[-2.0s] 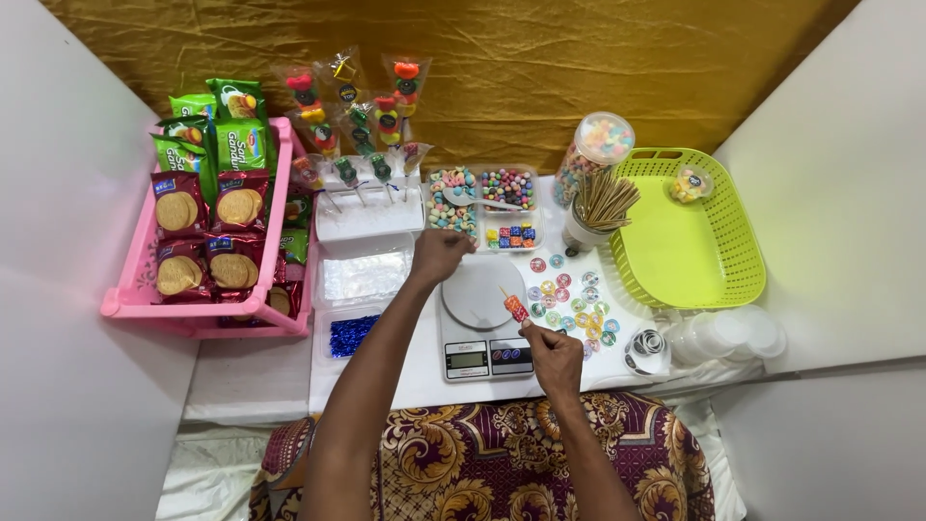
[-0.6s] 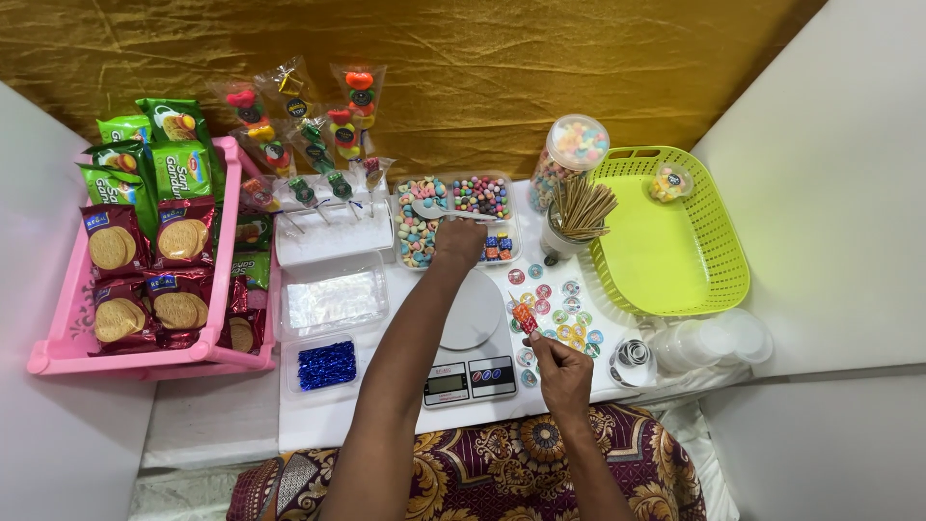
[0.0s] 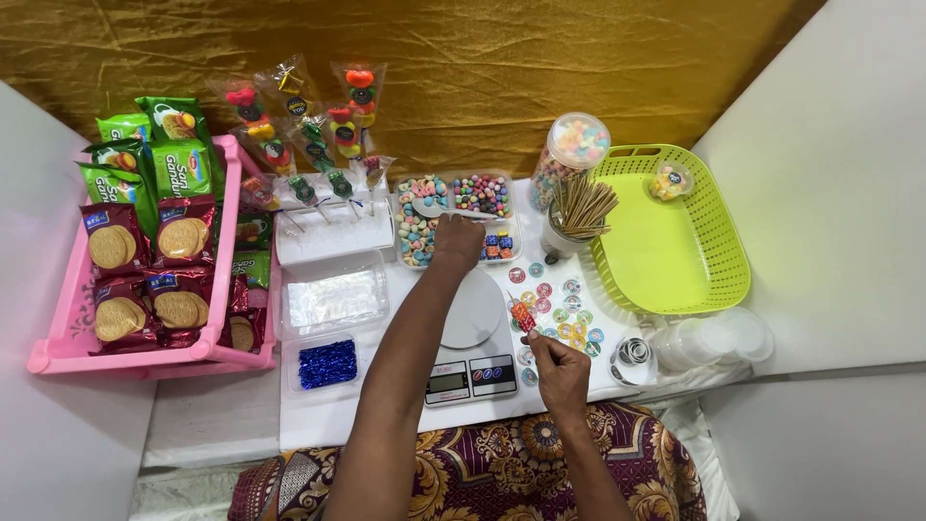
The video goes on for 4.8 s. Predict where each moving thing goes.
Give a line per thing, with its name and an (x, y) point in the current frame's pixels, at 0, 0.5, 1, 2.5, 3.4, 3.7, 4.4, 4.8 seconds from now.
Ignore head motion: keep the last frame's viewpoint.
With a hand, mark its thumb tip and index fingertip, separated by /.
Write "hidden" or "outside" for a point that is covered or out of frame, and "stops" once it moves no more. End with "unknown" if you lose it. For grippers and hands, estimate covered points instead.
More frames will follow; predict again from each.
wooden skewer with red and orange dice beads: (524, 317) (517, 323) (510, 329) (483, 343) stops
green dice bead: hidden (493, 244) (492, 253) (471, 318) stops
left hand: (469, 242)/(471, 241) (483, 247)/(491, 239) (490, 264)/(490, 250) (468, 320)/(467, 313) (466, 327)/(465, 320) (467, 329)/(464, 321) (468, 329)/(463, 319) (452, 344)/(451, 329)
right hand: (534, 335)/(522, 341) (525, 339)/(513, 344) (521, 350)/(509, 353) (495, 364)/(492, 360) (492, 365)/(490, 363) (492, 364)/(490, 360) (491, 365)/(483, 364) (491, 364)/(483, 364)

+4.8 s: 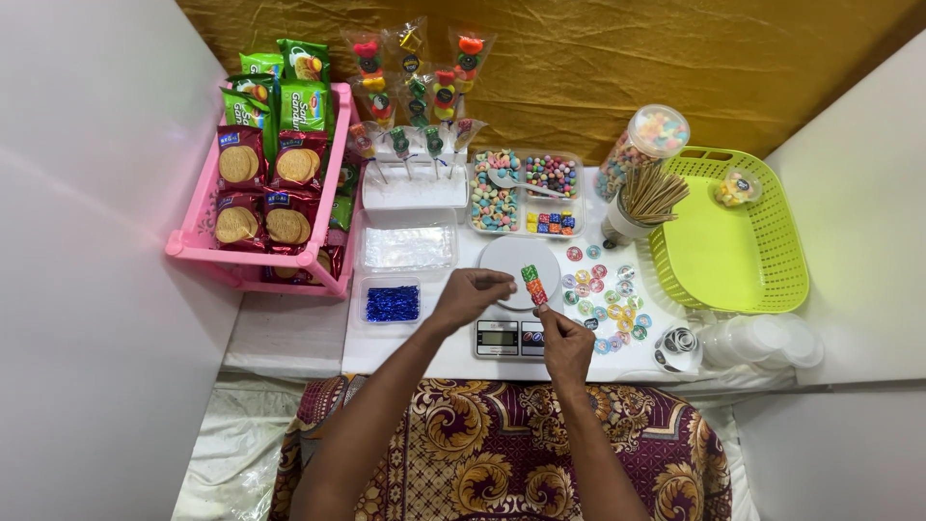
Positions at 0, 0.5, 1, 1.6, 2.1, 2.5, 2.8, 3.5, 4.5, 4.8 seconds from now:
small clear plastic bag: hidden hidden hidden hidden (424, 245) (463, 279) (487, 297) (498, 303) (503, 310) (498, 297)
left hand: (513, 289)/(511, 279) (431, 250)/(428, 239) (407, 247)/(399, 239) (400, 242)/(392, 238) (412, 229)/(409, 224) (455, 255)/(452, 252) (476, 278)/(470, 273) (484, 296)/(478, 286) (468, 302)/(499, 307) (493, 296)/(499, 292)
right hand: (545, 311)/(537, 312) (542, 312)/(537, 312) (546, 309)/(539, 309) (544, 310)/(537, 310) (537, 311)/(527, 313) (539, 308)/(530, 311) (537, 310)/(532, 312) (517, 315)/(520, 313) (528, 303)/(526, 305) (529, 304)/(528, 306)

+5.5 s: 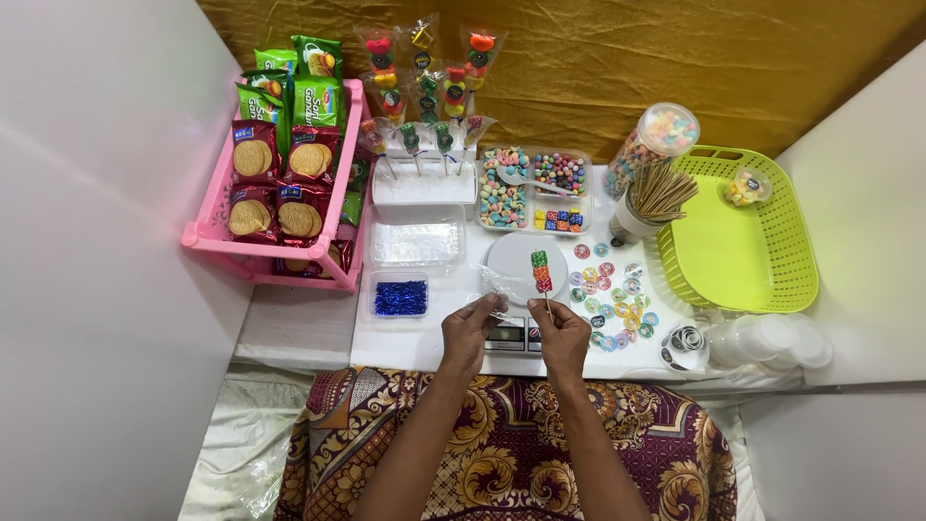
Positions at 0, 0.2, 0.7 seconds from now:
small clear plastic bag: (503, 287) (494, 286) (481, 285)
left hand: (493, 297)/(496, 295) (486, 297)/(488, 296) (473, 290)/(474, 293)
right hand: (531, 304)/(532, 305) (530, 301)/(531, 302) (560, 295)/(538, 296)

